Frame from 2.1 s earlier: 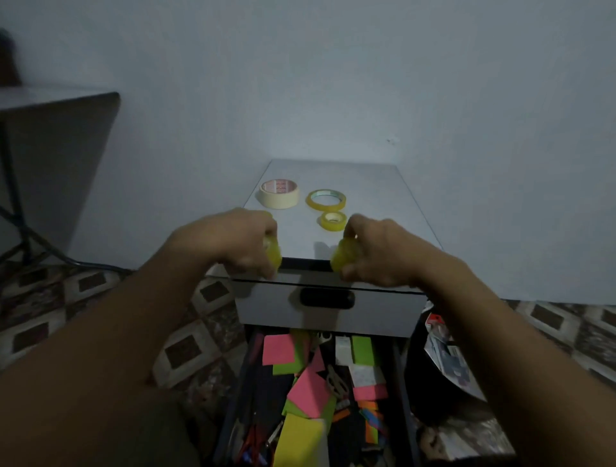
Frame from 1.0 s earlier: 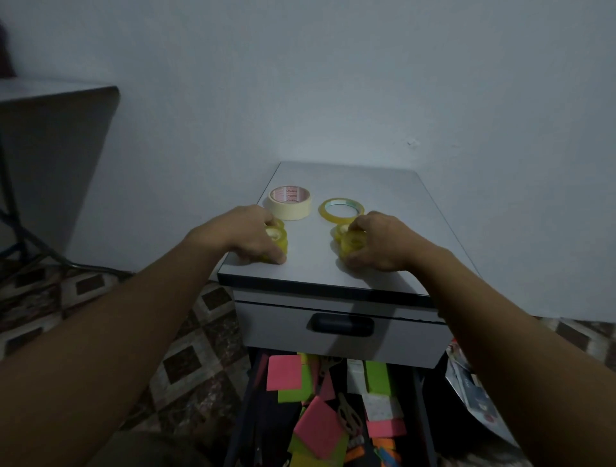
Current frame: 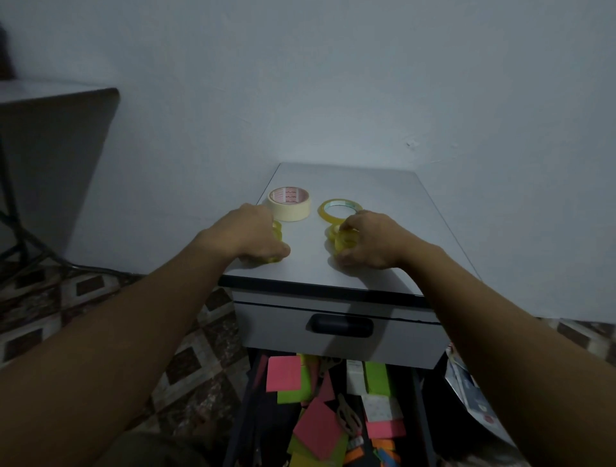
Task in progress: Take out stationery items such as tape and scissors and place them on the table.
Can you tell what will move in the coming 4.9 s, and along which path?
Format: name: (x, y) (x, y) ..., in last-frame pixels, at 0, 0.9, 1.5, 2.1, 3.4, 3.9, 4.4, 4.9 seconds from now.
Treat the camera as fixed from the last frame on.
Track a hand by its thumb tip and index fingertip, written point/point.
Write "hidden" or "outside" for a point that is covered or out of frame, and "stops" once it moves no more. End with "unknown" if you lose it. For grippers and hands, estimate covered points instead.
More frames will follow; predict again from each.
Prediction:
yellow sticky note pad: (312, 460) (312, 460) (312, 460) (312, 460) (312, 460) outside (334, 464) (342, 419)
left hand: (286, 248)/(269, 231) (283, 249)/(267, 233) (281, 255)/(269, 230) (284, 251)/(268, 227) (324, 461)/(307, 454) outside/(297, 428) (307, 442)/(307, 439) (301, 463)/(298, 432)
right hand: (332, 256)/(343, 230) (332, 255)/(345, 235) (335, 257)/(344, 229) (336, 254)/(345, 227) (375, 440)/(372, 445) outside outside (384, 453)/(373, 450)

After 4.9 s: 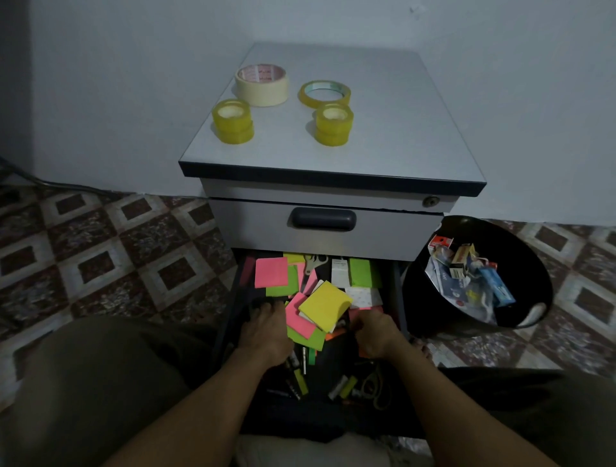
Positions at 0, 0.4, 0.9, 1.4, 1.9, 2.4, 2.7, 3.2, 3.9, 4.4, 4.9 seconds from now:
white and gold-black batteries: hidden hidden hidden hidden hidden hidden hidden (298, 349) (258, 121) (264, 91) (265, 115)
silver-white batteries: hidden hidden hidden hidden hidden hidden hidden (332, 346) (348, 134) (308, 85) (297, 115)
left hand: (288, 340)/(285, 317) (289, 358)/(291, 345) (288, 360)/(289, 346) (283, 371)/(275, 366) (280, 370)/(281, 358) (291, 359)/(286, 360) (294, 365)/(290, 368) (295, 356)/(288, 362) (271, 110)/(257, 119) (268, 80)/(262, 75) (279, 113)/(264, 86)
right hand: (363, 329)/(353, 328) (352, 363)/(349, 347) (336, 391)/(328, 367) (317, 369)/(328, 369) (312, 368)/(305, 358) (320, 364)/(313, 340) (327, 358)/(327, 335) (333, 348)/(332, 345) (352, 142)/(350, 136) (310, 83)/(311, 87) (296, 116)/(302, 111)

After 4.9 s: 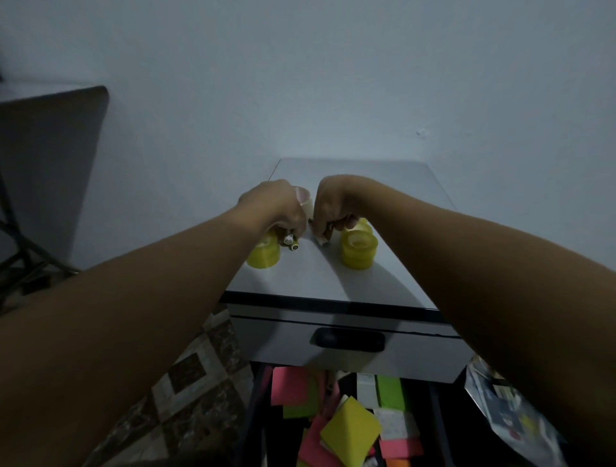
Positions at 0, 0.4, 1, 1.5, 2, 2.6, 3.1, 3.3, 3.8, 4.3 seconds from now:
silver-white batteries: (321, 237) (308, 239) stops
left hand: (304, 237)/(291, 215) (295, 228)/(283, 222) (267, 219)/(254, 217) (271, 223)/(256, 218) (288, 218)/(287, 223) (340, 421)/(316, 440) outside outside outside outside
right hand: (320, 238)/(326, 234) (317, 232)/(325, 231) (292, 240)/(304, 225) (313, 216)/(314, 213) (356, 213)/(347, 219) (379, 442)/(384, 455) outside outside outside outside/(365, 454)

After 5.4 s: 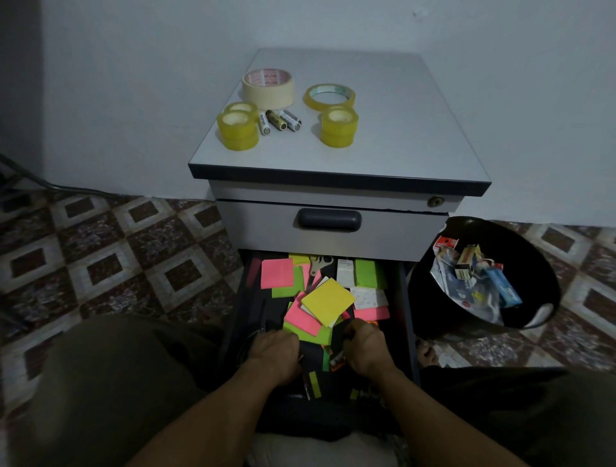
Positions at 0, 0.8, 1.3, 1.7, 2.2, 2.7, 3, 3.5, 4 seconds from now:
small silver-black batteries: hidden hidden hidden hidden (297, 360) (291, 271) (278, 155) (281, 101) (281, 116)
white and copper batteries: (339, 358) (340, 346) (340, 345) (340, 346) (340, 333) (350, 266) (349, 143) (323, 85) (313, 111)
left hand: (297, 359)/(291, 345) (302, 355)/(294, 346) (299, 360)/(297, 352) (303, 359)/(298, 354) (309, 346)/(303, 349) (299, 261)/(289, 266) (294, 137)/(280, 144) (284, 91)/(282, 100) (282, 105)/(277, 106)
right hand: (349, 341)/(346, 336) (338, 341)/(349, 324) (348, 349)/(348, 337) (346, 349)/(348, 344) (334, 339)/(345, 338) (341, 272)/(354, 289) (348, 150)/(355, 162) (318, 93)/(326, 92) (299, 113)/(315, 96)

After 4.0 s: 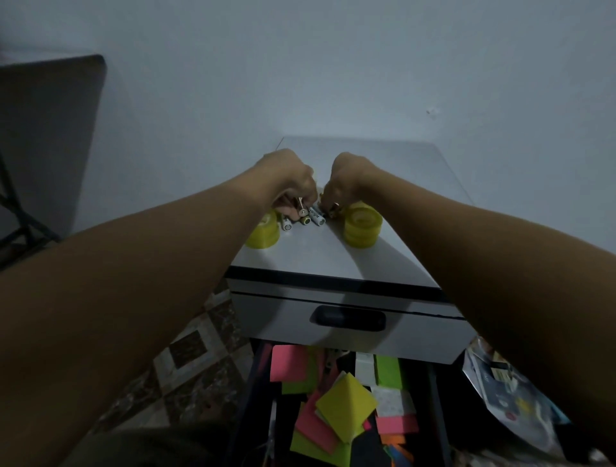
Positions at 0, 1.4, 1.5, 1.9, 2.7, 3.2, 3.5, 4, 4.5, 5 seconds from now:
left hand: (304, 202)/(299, 204) (324, 184)/(315, 197) (328, 214)/(322, 226) (338, 354)/(326, 370) outside/(270, 452) outside outside outside outside outside
right hand: (321, 209)/(337, 195) (362, 179)/(352, 186) (371, 205)/(363, 213) (377, 352)/(376, 365) outside (349, 462)/outside outside outside outside outside

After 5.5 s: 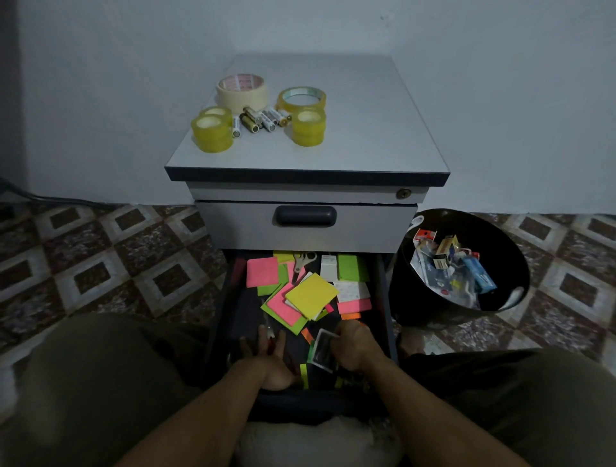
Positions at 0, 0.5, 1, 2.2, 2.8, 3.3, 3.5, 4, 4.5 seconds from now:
clear rectangular plastic piece: (323, 350) (327, 348) (339, 290) (459, 273) (445, 274) (434, 276) stops
left hand: (304, 378)/(282, 330) (305, 367)/(281, 325) (312, 268)/(306, 252) (329, 212)/(325, 163) (325, 224)/(327, 163) (295, 275)/(286, 246) (289, 295)/(285, 287) (273, 350)/(274, 346) (261, 366)/(260, 359)
right hand: (335, 339)/(340, 345) (338, 336)/(340, 341) (349, 282)/(348, 290) (463, 268)/(464, 275) (417, 261)/(414, 271) (352, 283)/(349, 286) (341, 299)/(338, 303) (330, 350)/(327, 355) (342, 364)/(338, 350)

